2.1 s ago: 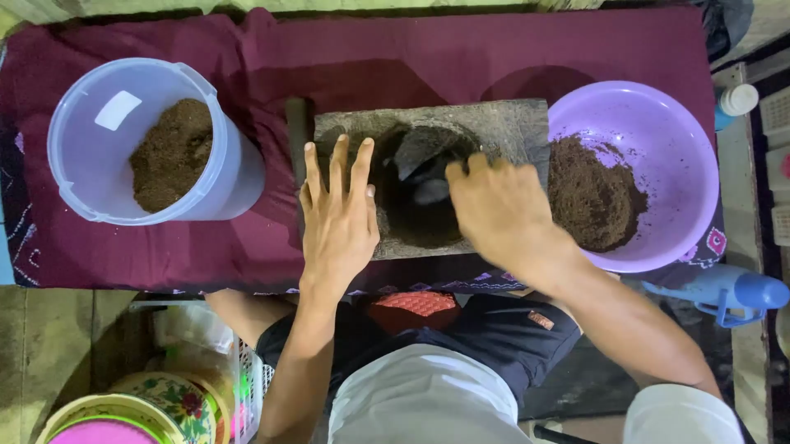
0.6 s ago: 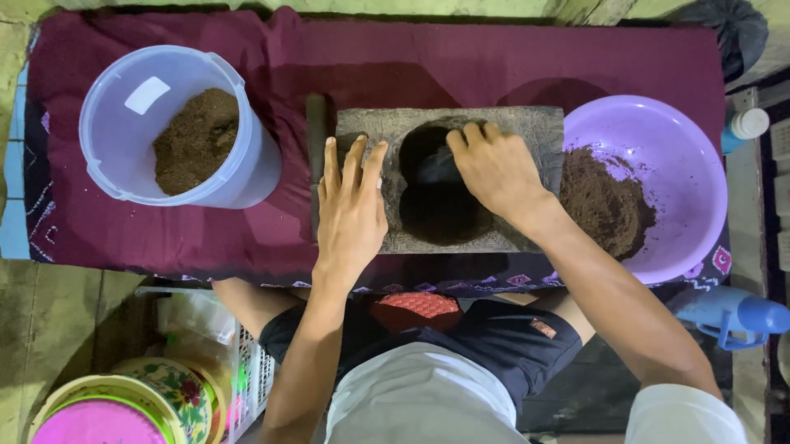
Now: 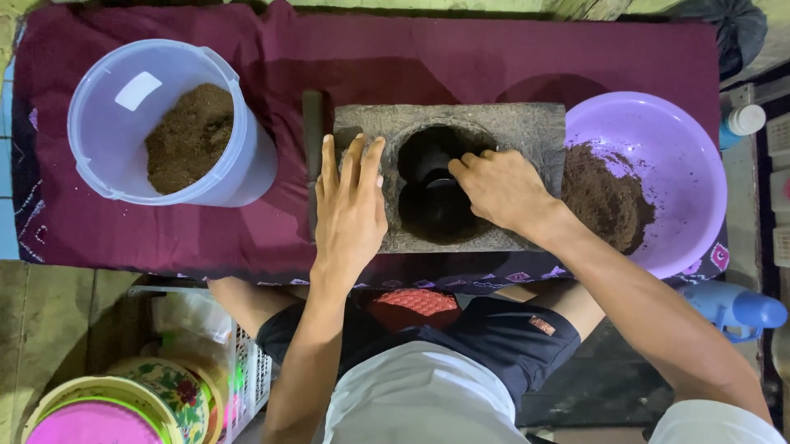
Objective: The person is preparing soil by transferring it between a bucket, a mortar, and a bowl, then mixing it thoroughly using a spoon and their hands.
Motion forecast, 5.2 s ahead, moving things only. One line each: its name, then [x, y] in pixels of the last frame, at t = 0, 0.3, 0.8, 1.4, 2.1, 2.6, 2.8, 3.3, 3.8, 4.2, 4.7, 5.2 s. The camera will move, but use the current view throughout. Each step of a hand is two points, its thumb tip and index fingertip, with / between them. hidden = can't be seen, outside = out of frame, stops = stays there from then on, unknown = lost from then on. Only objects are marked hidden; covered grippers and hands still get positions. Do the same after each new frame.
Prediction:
metal spoon: [451, 181] [454, 188] [462, 213] [406, 177] [232, 119] [466, 159] [447, 174] [453, 199] [451, 215] [438, 204] [200, 89] [225, 121]
left hand: [374, 183]/[380, 141] [374, 181]/[379, 143] [372, 183]/[378, 143] [275, 168]/[295, 137] [120, 129]/[104, 107] [323, 185]/[304, 140] [392, 166]/[369, 117] [384, 166]/[362, 118] [379, 167]/[360, 120] [337, 156]/[334, 123] [5, 140]/[5, 113] [130, 136]/[102, 110]
right hand: [482, 197]/[469, 180] [485, 196]/[475, 187] [490, 198]/[487, 205] [442, 160]/[432, 166] [279, 118]/[271, 114] [501, 177]/[492, 166] [469, 173]/[463, 168] [474, 213]/[477, 203] [487, 202]/[483, 211] [478, 191]/[470, 201] [251, 101]/[241, 95] [269, 138]/[261, 128]

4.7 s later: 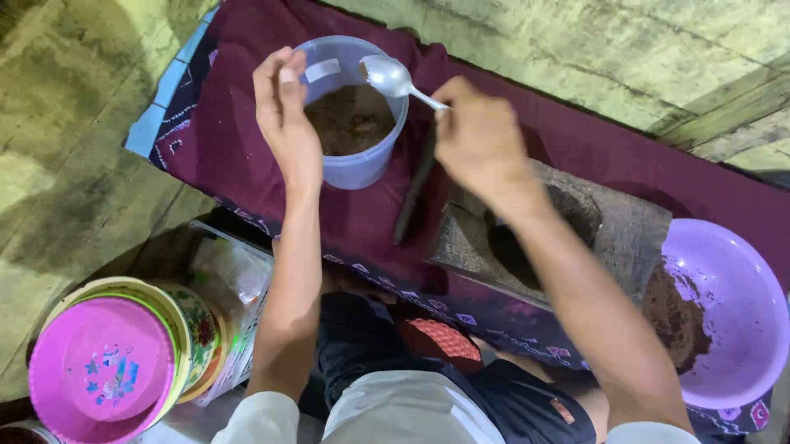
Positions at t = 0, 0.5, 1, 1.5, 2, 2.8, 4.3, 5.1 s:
metal spoon: [413, 90] [396, 119] [395, 112] [405, 112] [587, 213] hidden hidden hidden
left hand: [285, 73]/[289, 55] [328, 102]/[323, 76] [321, 102]/[313, 72] [324, 101]/[320, 70] [416, 128]/[409, 101] [504, 201]/[509, 169] [503, 201]/[505, 169] [512, 211]/[504, 172]
right hand: [446, 113]/[438, 106] [423, 145]/[418, 135] [418, 151]/[413, 145] [423, 140]/[423, 124] [626, 224]/[618, 230] [564, 238]/[558, 243] [532, 258]/[535, 259] [562, 254]/[556, 254]

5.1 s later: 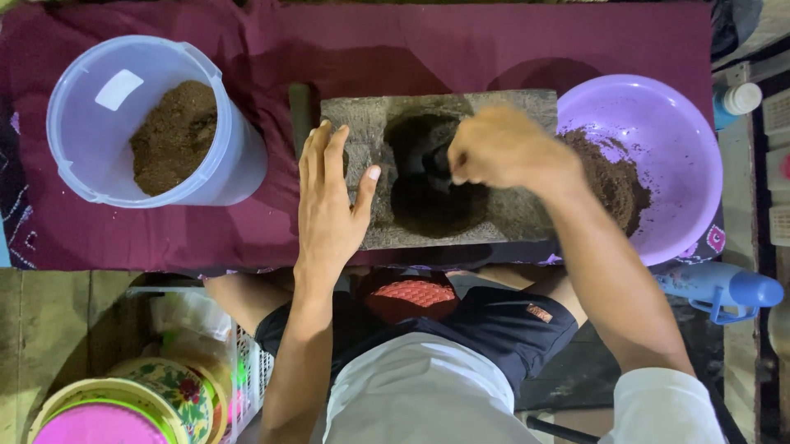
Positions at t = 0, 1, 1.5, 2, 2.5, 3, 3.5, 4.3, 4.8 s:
metal spoon: hidden [447, 191] [442, 194] [444, 191] [446, 189] [448, 183] [450, 179] [448, 177] [444, 166]
right hand: [462, 181]/[458, 182] [467, 188]/[468, 192] [470, 206]/[471, 206] [476, 200]/[480, 207] [477, 194]/[481, 207] [483, 192]/[481, 201] [485, 190]/[482, 193] [484, 190]/[478, 191] [478, 173]/[479, 185]

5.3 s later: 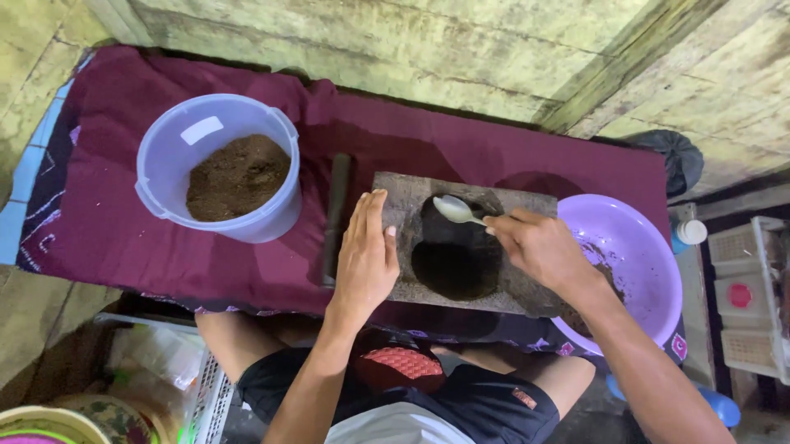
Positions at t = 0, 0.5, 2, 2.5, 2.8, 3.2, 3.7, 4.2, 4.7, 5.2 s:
metal spoon: [475, 220] [389, 192] hidden [621, 263] [612, 275] [594, 249] [604, 250] [570, 252] [575, 244] [629, 254]
left hand: [388, 230]/[387, 192] [279, 230]/[272, 205] [580, 358]/[577, 353] [556, 306]/[553, 331] [565, 313]/[548, 331] [552, 314]/[536, 318] [551, 310]/[537, 318] [559, 310]/[542, 316] [553, 309]/[541, 317] [553, 307]/[539, 314]
right hand: [498, 232]/[491, 232] [422, 203]/[407, 192] [663, 366]/[650, 360] [630, 282]/[634, 270] [629, 300]/[626, 286] [610, 260]/[597, 240] [646, 263]/[629, 248] [593, 270]/[576, 253] [586, 250]/[579, 243] [646, 269]/[643, 260]

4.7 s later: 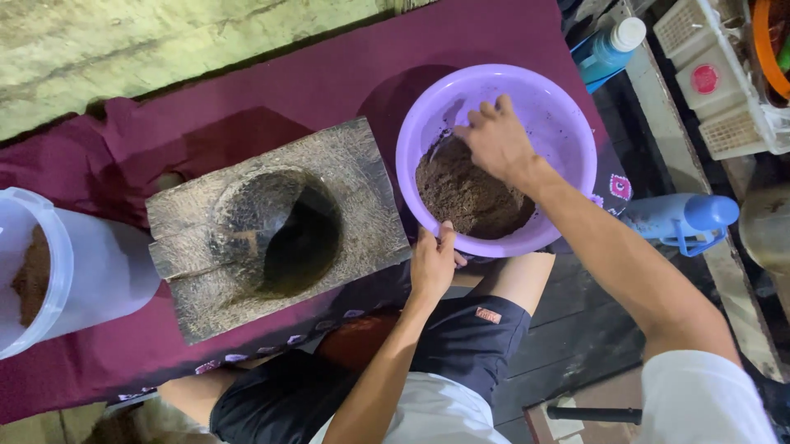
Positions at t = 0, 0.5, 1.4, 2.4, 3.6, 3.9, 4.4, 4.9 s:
metal spoon: [459, 138] [524, 118] [518, 187] [497, 203] [490, 215] [490, 220] [494, 225] [506, 222]
left hand: [450, 227]/[448, 238] [447, 226]/[445, 236] [449, 227]/[443, 237] [448, 231]/[434, 219] [438, 227]/[436, 219] [434, 230]/[435, 220] [435, 220]/[478, 247] [438, 227]/[433, 218]
right hand: [473, 139]/[463, 135] [545, 126]/[542, 116] [533, 217]/[538, 206] [509, 224]/[513, 218] [513, 234]/[511, 233] [512, 240]/[514, 244] [515, 234]/[518, 246] [525, 228]/[514, 226]

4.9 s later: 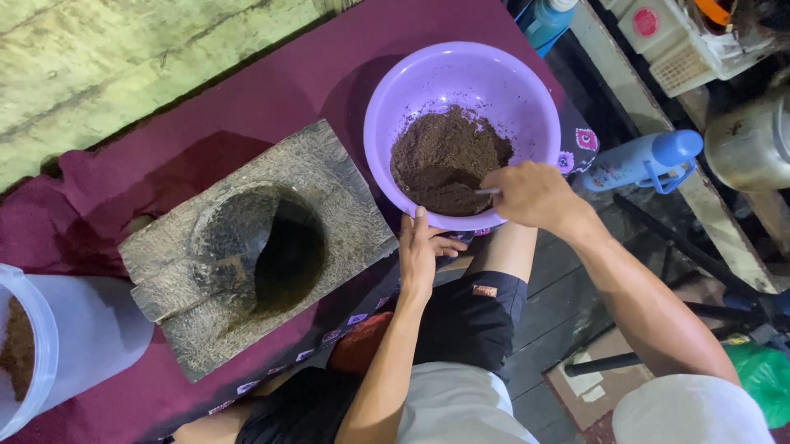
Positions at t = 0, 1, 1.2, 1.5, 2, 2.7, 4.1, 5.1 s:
metal spoon: [484, 191] [499, 193] [499, 191] [512, 174] [530, 139] [480, 136] [236, 248] [248, 246]
left hand: [419, 211]/[413, 204] [448, 226]/[440, 231] [448, 226]/[441, 231] [445, 222]/[442, 219] [392, 139]/[424, 120] [338, 143]/[387, 114] [111, 302]/[109, 284] [122, 296]/[122, 281]
right hand: [503, 193]/[493, 193] [524, 179]/[506, 189] [526, 171]/[509, 185] [553, 153]/[528, 172] [575, 112]/[548, 129] [545, 86]/[513, 110] [234, 254]/[223, 255] [239, 258]/[236, 261]

